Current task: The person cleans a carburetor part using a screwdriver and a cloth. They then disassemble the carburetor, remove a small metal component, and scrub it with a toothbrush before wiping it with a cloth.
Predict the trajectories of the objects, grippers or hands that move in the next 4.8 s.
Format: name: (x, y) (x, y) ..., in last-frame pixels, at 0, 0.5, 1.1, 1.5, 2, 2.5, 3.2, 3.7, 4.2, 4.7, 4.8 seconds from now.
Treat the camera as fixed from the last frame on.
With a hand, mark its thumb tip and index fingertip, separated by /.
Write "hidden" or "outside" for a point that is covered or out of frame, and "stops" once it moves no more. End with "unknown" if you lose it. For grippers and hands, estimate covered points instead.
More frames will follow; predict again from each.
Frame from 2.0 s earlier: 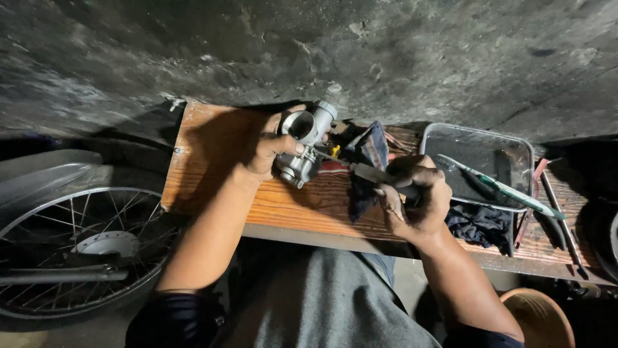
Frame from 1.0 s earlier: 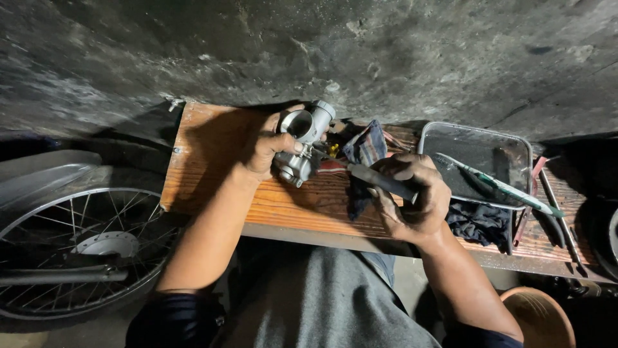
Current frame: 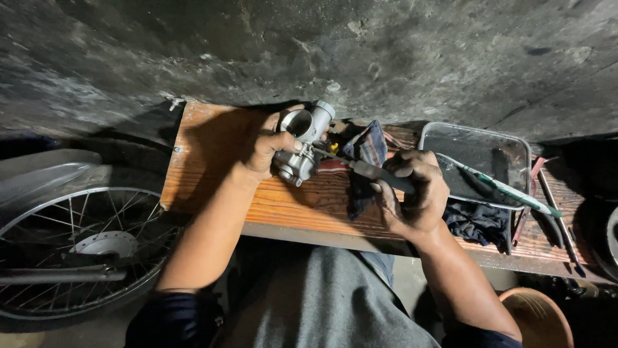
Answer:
left hand: (312, 145)/(318, 111) (312, 144)/(318, 113) (310, 146)/(316, 114) (306, 149)/(307, 122) (306, 150)/(311, 123) (308, 150)/(312, 124) (309, 150)/(313, 118) stops
right hand: (378, 181)/(406, 172) (377, 189)/(395, 177) (374, 184)/(380, 174) (372, 187)/(390, 179) (375, 195)/(380, 181) (380, 184)/(395, 175) (375, 185)/(396, 181) (372, 186)/(387, 182) (385, 188)/(400, 174) (376, 188)/(399, 176) (376, 189)/(401, 175)

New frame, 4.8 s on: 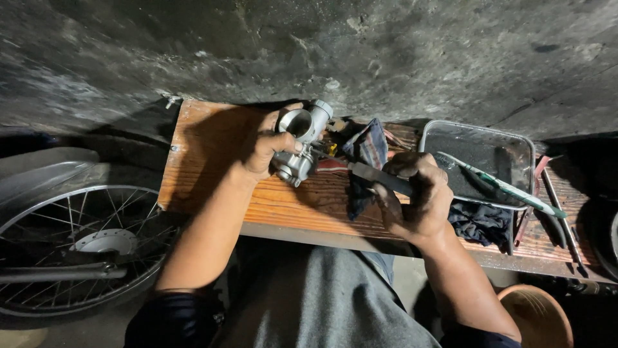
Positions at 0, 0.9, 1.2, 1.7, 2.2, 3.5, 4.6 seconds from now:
right hand: (378, 187)/(403, 173) (380, 185)/(394, 184) (381, 187)/(402, 176) (393, 183)/(400, 171) (380, 184)/(397, 179) (381, 178)/(398, 181) (373, 185)/(397, 177)

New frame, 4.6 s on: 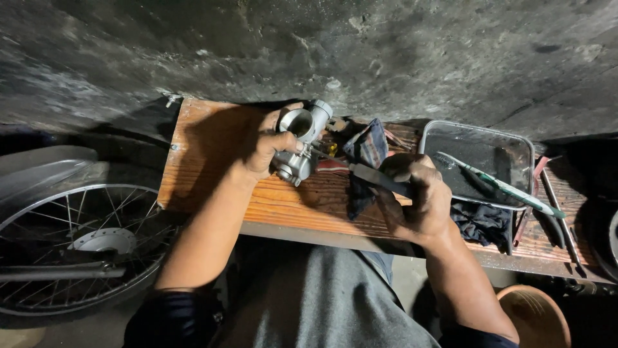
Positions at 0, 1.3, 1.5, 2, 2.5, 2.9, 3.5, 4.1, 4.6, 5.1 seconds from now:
silver carburetor with yellow knob: (302, 142) (304, 143) (304, 144) (304, 144) (301, 142) (293, 130) (307, 126) (321, 133) (322, 132) (322, 127)
black and gray handled screwdriver: (366, 173) (371, 171) (368, 173) (368, 175) (375, 175) (348, 194) (329, 191) stops
blue striped cloth: (366, 157) (366, 157) (366, 157) (366, 157) (366, 157) (366, 157) (366, 157) (373, 161) (391, 151) (385, 154)
left hand: (312, 139)/(315, 110) (311, 154)/(316, 110) (315, 152)/(318, 115) (316, 151)/(318, 118) (308, 151)/(314, 108) (312, 158)/(298, 80) (337, 156)/(304, 87) (339, 153)/(318, 95) (339, 150)/(321, 94) (343, 155)/(320, 91)
right hand: (373, 185)/(397, 176) (380, 181)/(383, 182) (380, 184)/(381, 188) (378, 183)/(378, 190) (386, 188)/(392, 186) (372, 207)/(382, 198) (353, 196)/(371, 184) (381, 165)/(388, 156) (419, 139)/(424, 143) (411, 150)/(405, 147)

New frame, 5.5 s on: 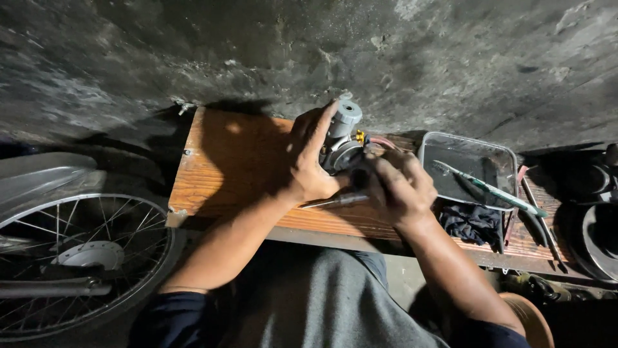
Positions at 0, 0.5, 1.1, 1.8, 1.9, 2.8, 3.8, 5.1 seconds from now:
silver carburetor with yellow knob: (343, 138) (346, 140) (332, 134) (286, 125) (258, 129) (227, 149) (212, 123) (264, 113)
blue striped cloth: (365, 177) (361, 173) (376, 164) (397, 167) stops
left hand: (359, 163)/(345, 102) (358, 159)/(346, 107) (354, 158)/(326, 99) (328, 147)/(266, 85) (302, 144)/(228, 95) (219, 171)/(217, 154) (234, 146)/(185, 101) (271, 134)/(211, 97)
right hand: (374, 171)/(371, 163) (364, 180)/(361, 182) (382, 158)/(382, 150) (308, 186)/(323, 119) (286, 180)/(291, 117) (240, 176)/(249, 134) (251, 145)/(249, 121) (315, 159)/(304, 121)

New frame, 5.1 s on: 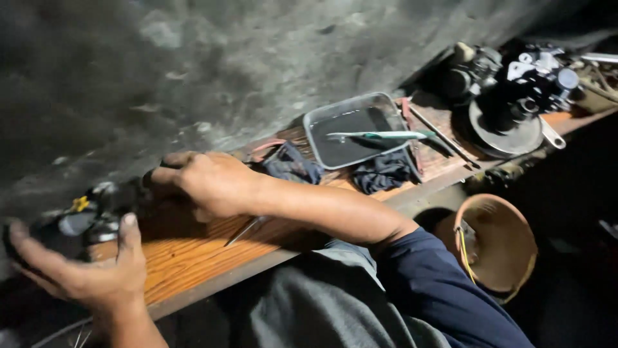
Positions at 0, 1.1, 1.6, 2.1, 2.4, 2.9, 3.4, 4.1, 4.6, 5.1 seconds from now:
left hand: (131, 213)/(24, 226) (328, 188)/(327, 169) (314, 186)/(316, 172) (304, 187)/(312, 167) (313, 188)/(322, 157) (337, 176)/(348, 146) (355, 165)/(360, 142) (350, 180)/(357, 148) stops
right hand: (198, 205)/(162, 181) (341, 179)/(340, 172) (331, 179)/(330, 163) (325, 186)/(323, 158) (326, 186)/(327, 154) (341, 173)/(347, 147) (355, 167)/(357, 145) (351, 172)/(360, 150) (354, 173)/(362, 148) (356, 171)/(363, 146)

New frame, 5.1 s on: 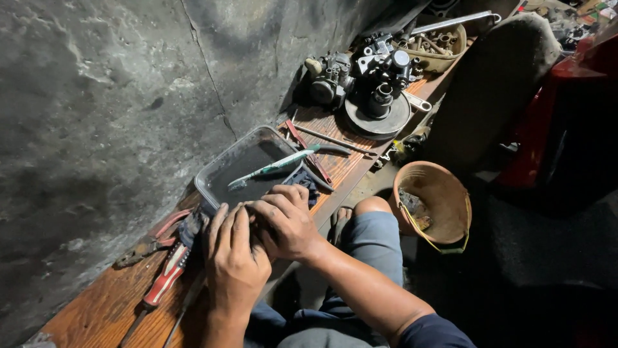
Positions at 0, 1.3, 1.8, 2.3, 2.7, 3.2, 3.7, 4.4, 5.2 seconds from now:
black brake caliper with metal bracket: (385, 67) (385, 67) (402, 65) (403, 65) (420, 64) (423, 62) (418, 60) (379, 76) (338, 101)
left hand: (255, 239)/(247, 207) (388, 114)/(379, 86) (382, 94)/(371, 58) (376, 92)/(384, 58) (405, 92)/(410, 57) (413, 81)/(403, 55) (434, 93)/(386, 30) (366, 107)/(363, 46) (333, 132)/(336, 64)
right hand: (260, 224)/(250, 202) (421, 91)/(425, 82) (398, 86)/(415, 74) (400, 91)/(419, 74) (396, 98)/(436, 71) (397, 92)/(444, 68) (413, 91)/(433, 72) (377, 118)/(415, 81) (352, 140)/(353, 99)

